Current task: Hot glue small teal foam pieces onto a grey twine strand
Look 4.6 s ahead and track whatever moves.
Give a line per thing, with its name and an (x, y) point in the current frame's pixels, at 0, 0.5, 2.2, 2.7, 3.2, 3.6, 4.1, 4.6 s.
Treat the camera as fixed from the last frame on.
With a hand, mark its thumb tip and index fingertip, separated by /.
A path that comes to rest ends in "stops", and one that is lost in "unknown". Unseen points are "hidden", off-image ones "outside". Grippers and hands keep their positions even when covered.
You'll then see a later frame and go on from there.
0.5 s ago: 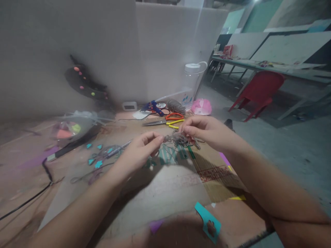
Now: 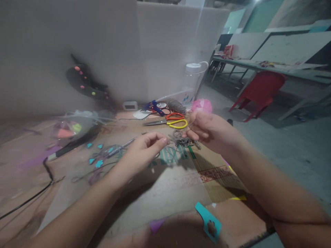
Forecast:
grey twine strand: (171, 141) (169, 145) (151, 138) (156, 139) (160, 141) (160, 141) (158, 143) (161, 144)
tangled grey twine bundle: (183, 141) (173, 148) stops
small thread snips: hidden hidden hidden (179, 122) (179, 133) (181, 135) (182, 138) (182, 138)
left hand: (169, 138)/(165, 146) (167, 137)/(167, 142) (147, 129)/(143, 139) (150, 132)/(148, 139) (156, 132)/(156, 127) (154, 137)/(157, 133) (152, 137)/(158, 132) (154, 138)/(157, 137)
right hand: (196, 115)/(198, 129) (174, 140)/(167, 138) unknown

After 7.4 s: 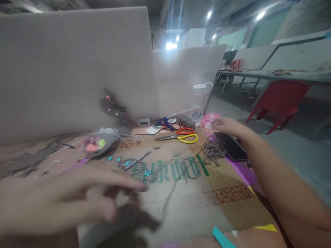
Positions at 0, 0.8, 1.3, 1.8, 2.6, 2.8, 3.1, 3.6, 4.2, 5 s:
grey twine strand: hidden (153, 194) (139, 191) (156, 166) (164, 192) (172, 178) stops
small thread snips: (216, 124) (161, 135) (155, 133) stops
right hand: (212, 127)/(212, 125) (160, 141)/(156, 136) (160, 179)/(162, 184) (216, 117)/(215, 111) (173, 194)/(166, 200) (184, 177)/(173, 161) (194, 158)/(194, 160) (203, 145)/(202, 144) (200, 143)/(206, 145) (207, 147)/(208, 147)

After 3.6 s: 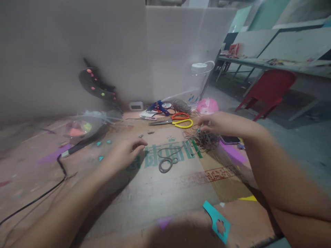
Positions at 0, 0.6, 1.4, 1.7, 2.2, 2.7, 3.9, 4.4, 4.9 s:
grey twine strand: (167, 162) (167, 162) (167, 162) (167, 161) (169, 161) (167, 163) (165, 163) (161, 157) (163, 158)
small teal foam flower: hidden hidden hidden (197, 130) (184, 121) (165, 144) hidden (152, 139) (155, 144)
left hand: (145, 146)/(147, 146) (146, 144)/(146, 146) (147, 146)/(146, 150) (147, 147)/(147, 149) (151, 141)/(152, 138) (163, 146)/(162, 147) outside (153, 141)/(151, 144) (156, 147)/(153, 150)
right hand: (199, 129)/(197, 128) (195, 128)/(201, 130) (201, 132)/(202, 132) (199, 129)/(199, 131) (185, 119)/(186, 122) (163, 139)/(162, 139) (188, 144)/(184, 139) (161, 140)/(158, 140) (158, 147)/(158, 150)

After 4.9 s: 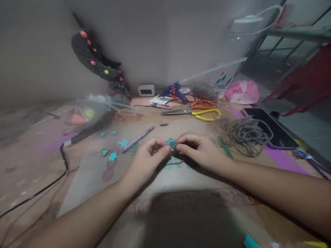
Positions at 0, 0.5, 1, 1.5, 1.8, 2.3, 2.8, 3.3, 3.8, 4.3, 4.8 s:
grey twine strand: (178, 158) (182, 159) (177, 159) (174, 161) (189, 154) (193, 155) (192, 155) (192, 156) (184, 155) (179, 153) (191, 155)
small teal foam flower: (171, 143) (172, 150) (174, 150) (173, 146) (171, 143) (171, 145) (171, 144) (171, 147) (167, 143) (167, 140) (169, 146)
blue hot glue gun: (175, 91) (175, 91) (175, 91) (175, 91) (175, 91) (175, 91) (174, 90) (215, 101) (210, 149) (196, 137) (199, 125)
left hand: (172, 147)/(168, 150) (176, 155)/(170, 161) (172, 147)/(170, 151) (170, 145)/(167, 150) (168, 143)/(164, 147) (171, 143)/(164, 148) (170, 142)/(165, 148) (168, 145)/(164, 149) (164, 143)/(161, 148) (163, 141)/(161, 148) (165, 145)/(162, 152)
right hand: (175, 146)/(174, 150) (177, 145)/(176, 150) (176, 148)/(177, 151) (175, 156)/(174, 158) (195, 133)/(195, 138) (192, 104)/(195, 89) (173, 98)/(175, 94) (198, 114)/(192, 112) (196, 160)/(199, 153) (177, 150)/(179, 151) (185, 137)/(182, 134)

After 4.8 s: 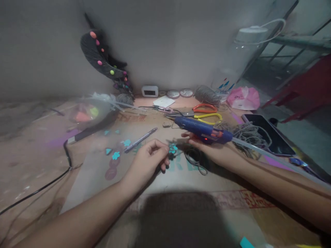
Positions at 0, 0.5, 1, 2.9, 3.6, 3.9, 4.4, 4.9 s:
blue hot glue gun: (203, 130) (211, 151) (207, 153) hidden (231, 126) (195, 86) (174, 92) (176, 100)
right hand: (188, 140)/(185, 137) (199, 162)/(198, 157) (194, 161)/(201, 158) unknown

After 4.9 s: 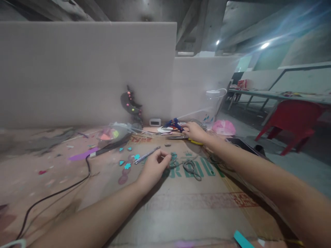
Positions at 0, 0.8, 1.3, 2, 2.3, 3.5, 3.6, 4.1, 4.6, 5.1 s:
grey twine strand: (189, 167) (178, 165) (178, 166) (176, 167) (176, 167) (176, 164) stops
small teal foam flower: (174, 158) (174, 156) (174, 155) (175, 156) (175, 155) (173, 152) stops
left hand: (171, 155)/(169, 160) (172, 155)/(171, 158) (173, 158)/(172, 162) (174, 160)/(174, 164) (173, 159)/(173, 162) (172, 156)/(171, 159) (171, 156)/(170, 159) (172, 155)/(171, 158) (175, 159)/(174, 160) (171, 155)/(170, 157)
right hand: (180, 132)/(179, 129) (175, 153)/(178, 159) (176, 153)/(175, 152) (175, 157)/(175, 157) (176, 155)/(176, 156) (174, 157)/(176, 154) (173, 158)/(177, 155) (174, 156)/(180, 166) (175, 156)/(177, 156) (173, 159)/(175, 156)

